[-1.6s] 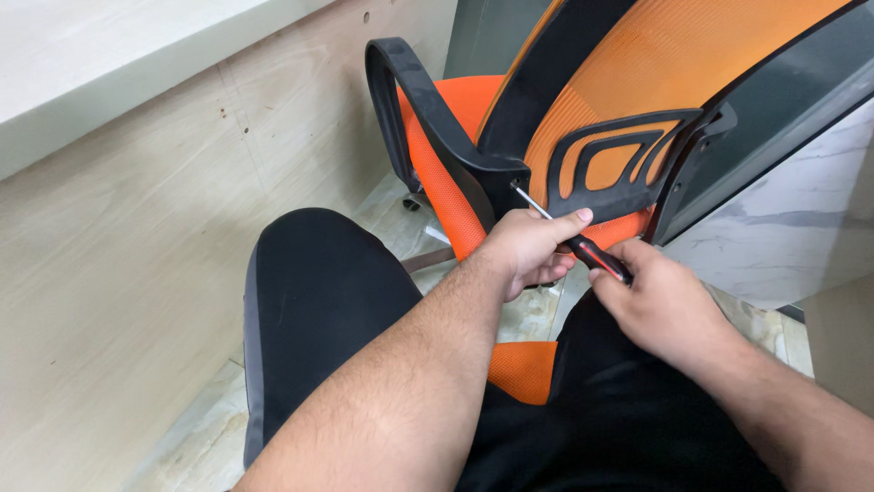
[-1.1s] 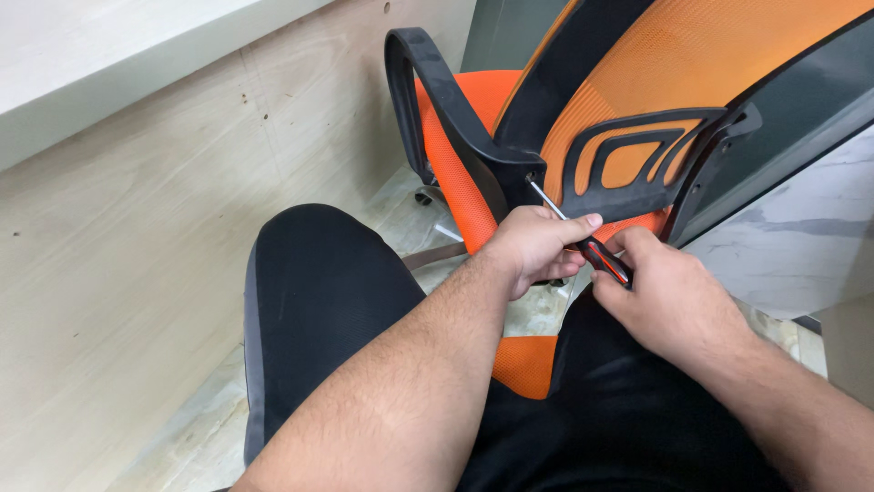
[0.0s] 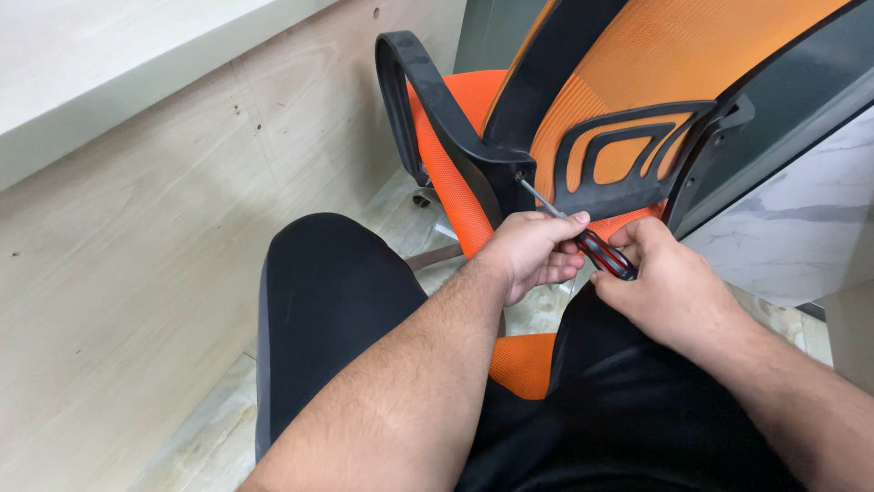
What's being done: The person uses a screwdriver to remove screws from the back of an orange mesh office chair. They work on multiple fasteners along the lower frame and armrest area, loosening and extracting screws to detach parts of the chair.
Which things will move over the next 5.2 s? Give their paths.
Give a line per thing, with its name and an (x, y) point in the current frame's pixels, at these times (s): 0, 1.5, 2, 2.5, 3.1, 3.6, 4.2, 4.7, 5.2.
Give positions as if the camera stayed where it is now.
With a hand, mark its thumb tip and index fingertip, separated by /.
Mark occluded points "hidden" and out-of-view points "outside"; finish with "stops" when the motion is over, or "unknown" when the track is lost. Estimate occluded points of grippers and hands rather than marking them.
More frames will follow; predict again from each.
left hand: (586, 215)/(576, 236) (592, 211)/(592, 224) (587, 222)/(586, 229) stops
right hand: (600, 277)/(625, 247) (615, 246)/(593, 273) (619, 254)/(607, 276) (612, 251)/(600, 277) (607, 276)/(628, 254) (602, 271)/(624, 251) (606, 275)/(626, 263) (606, 271)/(627, 249) (600, 277)/(611, 257)

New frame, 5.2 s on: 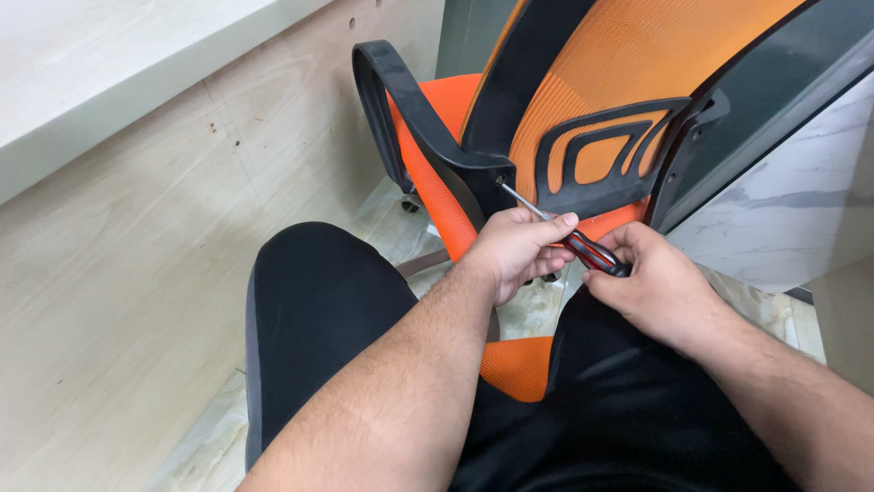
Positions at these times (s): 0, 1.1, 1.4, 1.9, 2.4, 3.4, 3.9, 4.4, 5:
left hand: (572, 217)/(567, 227) (571, 213)/(568, 227) (575, 213)/(569, 226) (573, 211)/(565, 231) (571, 210)/(559, 233) (572, 211)/(563, 229) (571, 204)/(561, 230) (570, 208)/(561, 228) (560, 197)/(562, 217)
right hand: (588, 277)/(598, 256) (597, 251)/(591, 270) (589, 275)/(609, 247) (595, 276)/(615, 257) (589, 273)/(605, 248) (593, 274)/(614, 251) (595, 269)/(610, 251) (594, 269)/(607, 257) (599, 237)/(583, 253)

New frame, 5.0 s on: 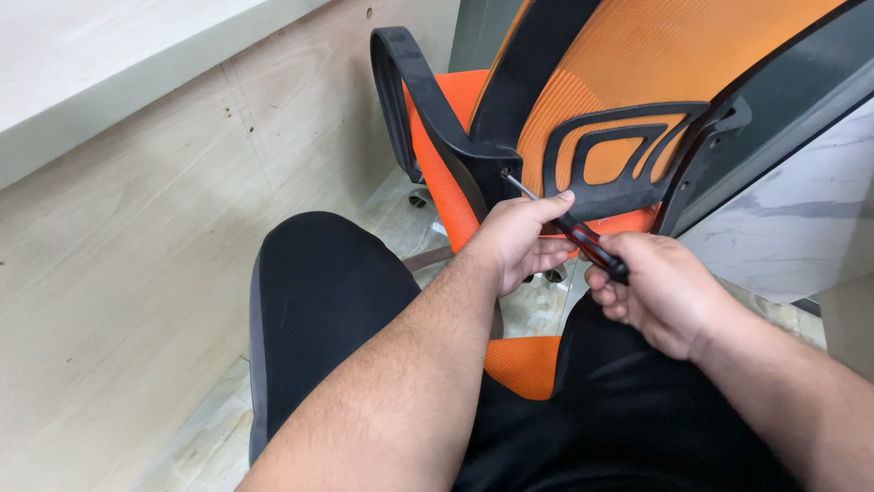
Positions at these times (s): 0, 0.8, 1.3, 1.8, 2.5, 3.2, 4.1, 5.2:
left hand: (568, 196)/(569, 217) (570, 201)/(559, 226) (571, 207)/(566, 223) (571, 208)/(562, 227) (562, 203)/(567, 219) (563, 206)/(552, 225) (565, 216)/(562, 229) (571, 206)/(562, 229)
right hand: (606, 238)/(589, 253) (585, 270)/(604, 231) (590, 273)/(615, 246) (589, 267)/(605, 254) (592, 240)/(575, 257) (579, 275)/(596, 258) (579, 262)/(583, 269) (586, 271)/(606, 266)

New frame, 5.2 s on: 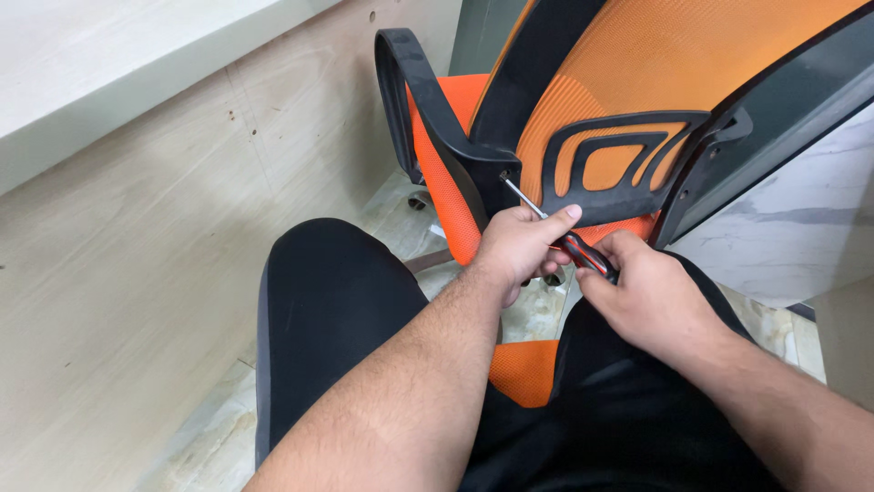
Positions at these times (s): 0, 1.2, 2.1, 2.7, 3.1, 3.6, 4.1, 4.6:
black and red screwdriver: (563, 234) (554, 234) (557, 230) (554, 228) (556, 224) (565, 252) (561, 258) (569, 264)
left hand: (572, 211)/(562, 233) (563, 211)/(569, 217) (561, 201)/(560, 212) (559, 207)/(561, 218) (494, 176)/(447, 187) (502, 215)/(473, 204) (503, 225)/(471, 221) (515, 230)/(478, 225)
right hand: (587, 276)/(607, 271) (589, 257)/(579, 276) (597, 249)/(583, 263) (576, 269)/(586, 247) (595, 252)/(590, 265) (593, 272)/(574, 270) (593, 282)/(589, 288) (586, 288)/(602, 294)

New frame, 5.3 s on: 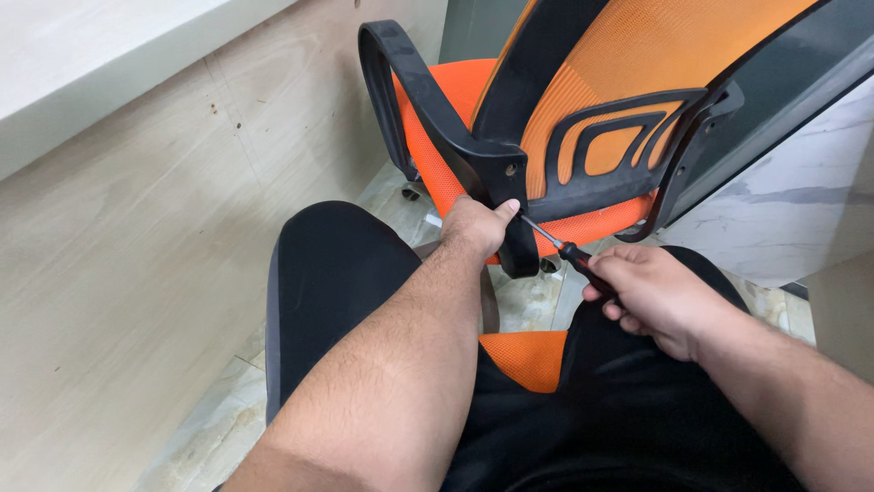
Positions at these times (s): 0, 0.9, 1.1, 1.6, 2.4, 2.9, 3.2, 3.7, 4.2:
left hand: (513, 205)/(475, 212) (521, 203)/(482, 217) (546, 223)/(528, 252) (565, 235)/(571, 252) (566, 236)/(572, 247) (577, 230)/(581, 242) stops
right hand: (586, 262)/(584, 276) (593, 272)/(591, 275) (596, 268)/(597, 273) (590, 272)/(589, 283) (595, 291)/(604, 246) (599, 292)/(618, 251) (605, 255)/(602, 266) (605, 267)/(619, 287) (606, 267)/(616, 278)

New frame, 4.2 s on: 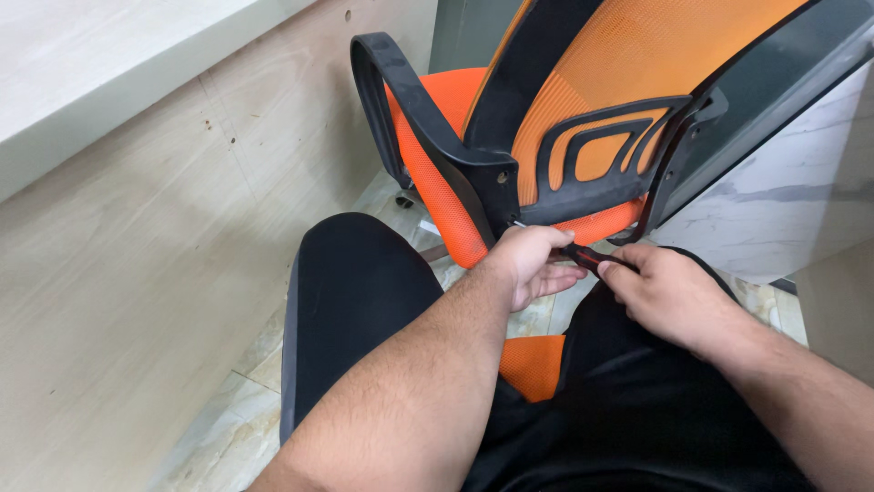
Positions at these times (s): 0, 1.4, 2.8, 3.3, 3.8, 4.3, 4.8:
black and red screwdriver: (574, 251) (558, 255) stops
left hand: (566, 230)/(573, 241) (555, 231)/(559, 239) (552, 231)/(553, 240) stops
right hand: (598, 269)/(609, 279) (581, 263)/(581, 285) (575, 275)/(592, 293) (584, 282)/(604, 260) (582, 297)/(593, 281) (577, 300)/(591, 269) (575, 299)/(596, 272)

